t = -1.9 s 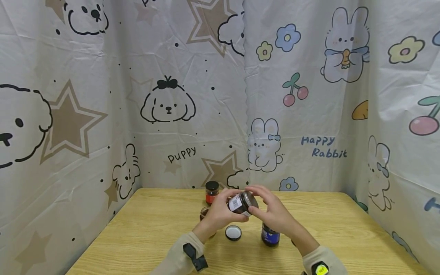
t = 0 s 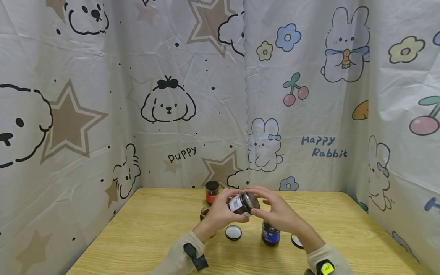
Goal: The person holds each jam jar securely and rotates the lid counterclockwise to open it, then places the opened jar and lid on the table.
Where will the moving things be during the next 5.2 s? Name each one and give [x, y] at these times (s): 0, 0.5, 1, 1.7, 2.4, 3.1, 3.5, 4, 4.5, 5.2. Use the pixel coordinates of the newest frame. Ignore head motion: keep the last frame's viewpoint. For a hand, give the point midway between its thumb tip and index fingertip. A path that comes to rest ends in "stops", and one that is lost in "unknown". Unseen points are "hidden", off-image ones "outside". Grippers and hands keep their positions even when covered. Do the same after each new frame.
dark jam jar with white label: [240, 203] [241, 203] [241, 202] [242, 201] [240, 199] [237, 196] [236, 194] [235, 194] [235, 194] [241, 195]
brown metal lid with jam-stained white inside: [252, 200] [252, 199] [254, 197] [258, 190] [261, 187] [261, 189] [258, 193] [258, 190] [260, 189] [269, 190]
left hand: [246, 203] [246, 202] [245, 201] [244, 199] [242, 197] [239, 195] [237, 193] [236, 192] [237, 193] [242, 194]
right hand: [246, 198] [247, 197] [250, 193] [256, 186] [262, 184] [264, 188] [259, 190] [259, 188] [260, 187] [267, 187]

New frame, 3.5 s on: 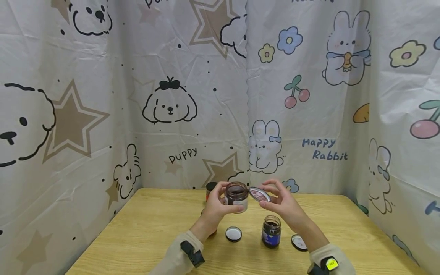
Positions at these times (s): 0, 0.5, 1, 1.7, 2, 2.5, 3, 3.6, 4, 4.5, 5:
dark jam jar with white label: [236, 196] [236, 195] [236, 195] [243, 196] [248, 192] [256, 190] [261, 193] [268, 198] [269, 203] stops
brown metal lid with jam-stained white inside: [259, 194] [259, 192] [261, 190] [270, 191] [277, 188] [284, 185] [289, 187] [290, 195] [293, 203] [292, 210] [291, 213]
left hand: [238, 194] [237, 193] [238, 195] [243, 195] [248, 191] [256, 188] [261, 191] [268, 197] [268, 203] stops
right hand: [260, 192] [259, 190] [261, 188] [268, 189] [274, 186] [280, 182] [284, 183] [285, 191] [288, 198] [289, 204] [289, 206]

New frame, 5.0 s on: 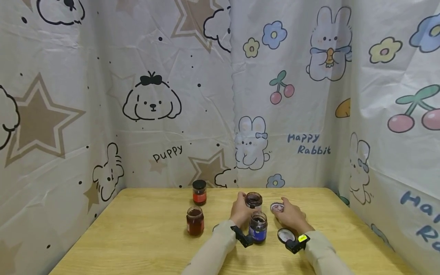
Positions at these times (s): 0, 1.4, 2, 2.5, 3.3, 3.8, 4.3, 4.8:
left hand: [253, 200] [251, 196] [243, 178] [216, 164] [197, 182] [201, 192] stops
right hand: [276, 201] [277, 201] [279, 189] [266, 176] [240, 175] [227, 183] [222, 186] [222, 188]

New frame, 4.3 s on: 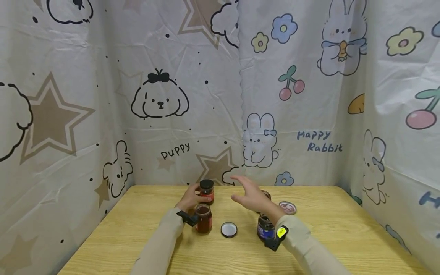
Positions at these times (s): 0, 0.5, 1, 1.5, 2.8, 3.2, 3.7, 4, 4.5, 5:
small jam jar with red label: [207, 193] [208, 194] [206, 194] [203, 190] [212, 166] [224, 170] [240, 190] stops
black lid of the small red-label jar: [206, 183] [207, 184] [206, 184] [203, 180] [218, 157] [235, 162] [254, 182] [254, 185] stops
left hand: [209, 192] [209, 192] [209, 192] [205, 189] [216, 167] [227, 170] [243, 188] [243, 193] stops
right hand: [230, 184] [230, 186] [225, 191] [226, 190] [241, 168] [248, 166] [249, 177] [248, 182] [247, 184] [247, 186]

